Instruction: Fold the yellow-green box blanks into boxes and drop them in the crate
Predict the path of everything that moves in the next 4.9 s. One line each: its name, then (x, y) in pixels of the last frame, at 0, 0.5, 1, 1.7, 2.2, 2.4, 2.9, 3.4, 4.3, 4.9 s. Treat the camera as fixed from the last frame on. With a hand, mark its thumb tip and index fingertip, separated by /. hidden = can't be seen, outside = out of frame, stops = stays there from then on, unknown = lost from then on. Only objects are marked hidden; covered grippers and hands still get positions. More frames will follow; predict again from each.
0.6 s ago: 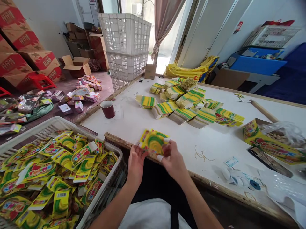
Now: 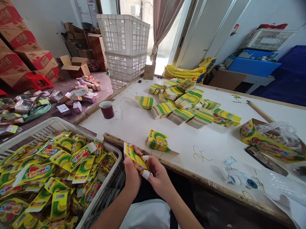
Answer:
yellow-green carton: (135, 158) (147, 156) (154, 164) (155, 163) (157, 166) (155, 165) (153, 158) (151, 159) (106, 186) (46, 220)
yellow-green carton: (158, 139) (158, 139) (158, 139) (158, 139) (158, 139) (158, 139) (158, 139) (158, 139) (159, 138) (133, 160)
left hand: (122, 162)/(136, 152) (139, 149)/(142, 149) (160, 191)/(156, 158) (162, 175)/(154, 152) (159, 174)/(155, 159) (156, 174)/(155, 159) (152, 166)/(151, 153) (151, 168)/(149, 152) (139, 147)/(139, 144) (123, 152)/(135, 152)
right hand: (138, 173)/(141, 161) (151, 159)/(150, 157) (164, 169)/(152, 173) (159, 155)/(155, 159) (156, 161)/(151, 156) (155, 160)/(150, 152) (160, 161)/(156, 147) (158, 164)/(152, 162) (167, 146)/(168, 139) (140, 183)/(141, 164)

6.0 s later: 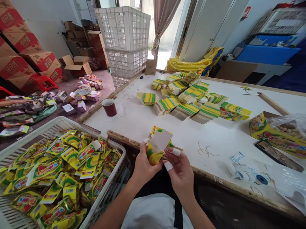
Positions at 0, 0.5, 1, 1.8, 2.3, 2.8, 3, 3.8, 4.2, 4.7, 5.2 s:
yellow-green carton: (157, 148) (159, 161) (160, 162) (155, 156) (60, 148) hidden hidden hidden hidden hidden hidden
yellow-green carton: (161, 135) (161, 135) (161, 135) (161, 135) (161, 135) (161, 135) (161, 135) (141, 152) (143, 154) (142, 153) (148, 148)
left hand: (162, 160)/(151, 141) (164, 171)/(157, 154) (158, 172)/(159, 156) (154, 167)/(152, 151) (89, 154)/(107, 136) (140, 144)/(144, 142) (142, 145)/(144, 142) (133, 150)/(144, 139) (139, 152)/(147, 143) (134, 150)/(147, 143) (144, 151)/(147, 145)
right hand: (168, 158)/(172, 150) (172, 150)/(154, 157) (160, 156)/(155, 146) (163, 160)/(158, 157) (169, 142)/(169, 134) (169, 143)/(170, 135) (165, 144)/(168, 135) (151, 163)/(151, 154) (151, 162)/(157, 153) (149, 164)/(153, 144) (152, 159)/(152, 151)

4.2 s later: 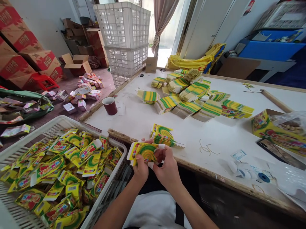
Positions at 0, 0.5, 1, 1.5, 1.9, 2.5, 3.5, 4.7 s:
yellow-green carton: (143, 152) (143, 151) (149, 147) (155, 154) (159, 147) (161, 158) (157, 153) hidden
left hand: (139, 151)/(148, 141) (135, 149)/(148, 141) (145, 150)/(148, 144) (163, 173)/(155, 145) (160, 161)/(151, 141) (162, 166)/(156, 150) (156, 164)/(156, 149) (135, 144)/(136, 135)
right hand: (152, 160)/(158, 151) (150, 163)/(154, 142) (153, 158)/(153, 150) (164, 159)/(158, 162) (167, 151)/(172, 143) (166, 154)/(157, 146) (164, 157)/(157, 151) (168, 144)/(172, 134)

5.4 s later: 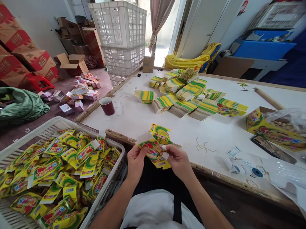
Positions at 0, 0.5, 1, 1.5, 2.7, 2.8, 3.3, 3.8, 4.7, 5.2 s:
yellow-green carton: (153, 149) (156, 146) (161, 159) (161, 158) (158, 152) (156, 151) (27, 196) stops
yellow-green carton: (161, 132) (161, 132) (161, 132) (161, 132) (161, 132) (161, 132) (161, 132) (139, 150) (153, 148) (157, 145)
left hand: (146, 146)/(148, 141) (161, 160)/(153, 144) (164, 169)/(159, 148) (162, 167)/(158, 151) (156, 161)/(156, 147) (156, 160)/(154, 146) (112, 141)/(119, 135) (125, 152)/(140, 138) (139, 147)/(142, 134) (160, 159)/(152, 139)
right hand: (162, 152)/(161, 152) (168, 152)/(162, 149) unknown

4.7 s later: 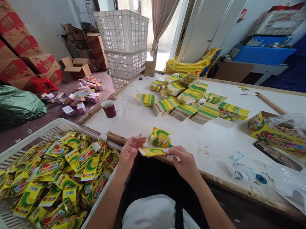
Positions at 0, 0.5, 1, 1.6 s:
yellow-green carton: (154, 151) (158, 148) (158, 150) (155, 157)
left hand: (140, 150)/(143, 137) (161, 163)/(153, 142) (159, 163)/(153, 148) (159, 166)/(162, 152)
right hand: (168, 154)/(162, 154) (169, 152)/(172, 144) (171, 150)/(162, 152) (155, 162)/(153, 147)

